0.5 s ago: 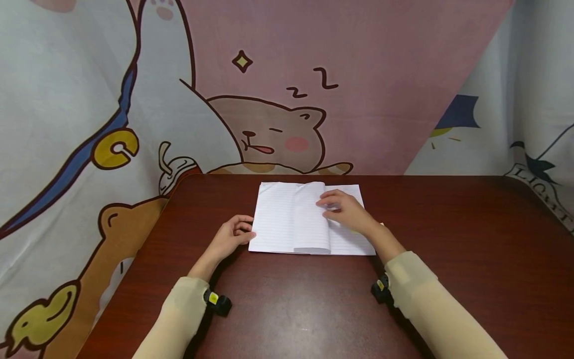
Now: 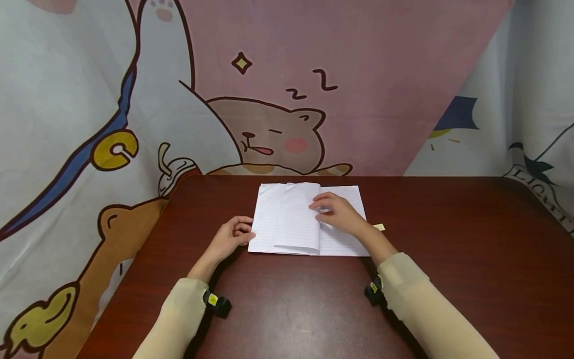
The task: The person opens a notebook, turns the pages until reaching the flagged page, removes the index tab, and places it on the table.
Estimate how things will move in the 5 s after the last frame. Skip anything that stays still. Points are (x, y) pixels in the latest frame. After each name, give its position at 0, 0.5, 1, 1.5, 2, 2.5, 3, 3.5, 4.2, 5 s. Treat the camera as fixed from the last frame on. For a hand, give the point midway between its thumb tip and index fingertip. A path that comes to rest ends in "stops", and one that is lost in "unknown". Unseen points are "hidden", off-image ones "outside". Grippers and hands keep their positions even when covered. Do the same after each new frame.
yellow index tab: (375, 227) (375, 227) (375, 227) (375, 227) (375, 227) (375, 227) (375, 227) (375, 227) (375, 227) (364, 234)
left hand: (260, 228) (259, 226) (260, 227) (260, 231) (257, 231) (258, 226) (265, 220) (278, 215) (307, 217) (310, 234)
right hand: (320, 213) (313, 217) (307, 222) (305, 225) (318, 217) (335, 211) (346, 210) (357, 210) (370, 213) (373, 224)

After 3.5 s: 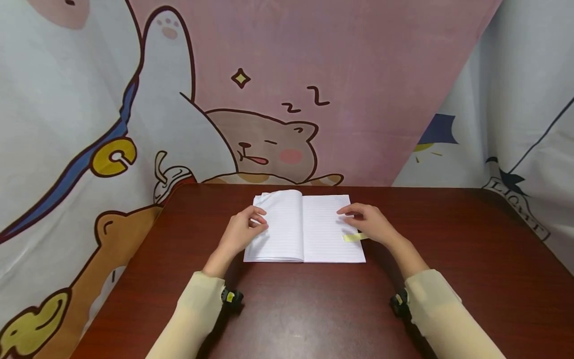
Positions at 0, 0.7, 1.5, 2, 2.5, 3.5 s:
left hand: (273, 221) (300, 223) (303, 240) stops
right hand: (348, 217) (361, 220) (364, 231) (368, 235) (369, 234) unknown

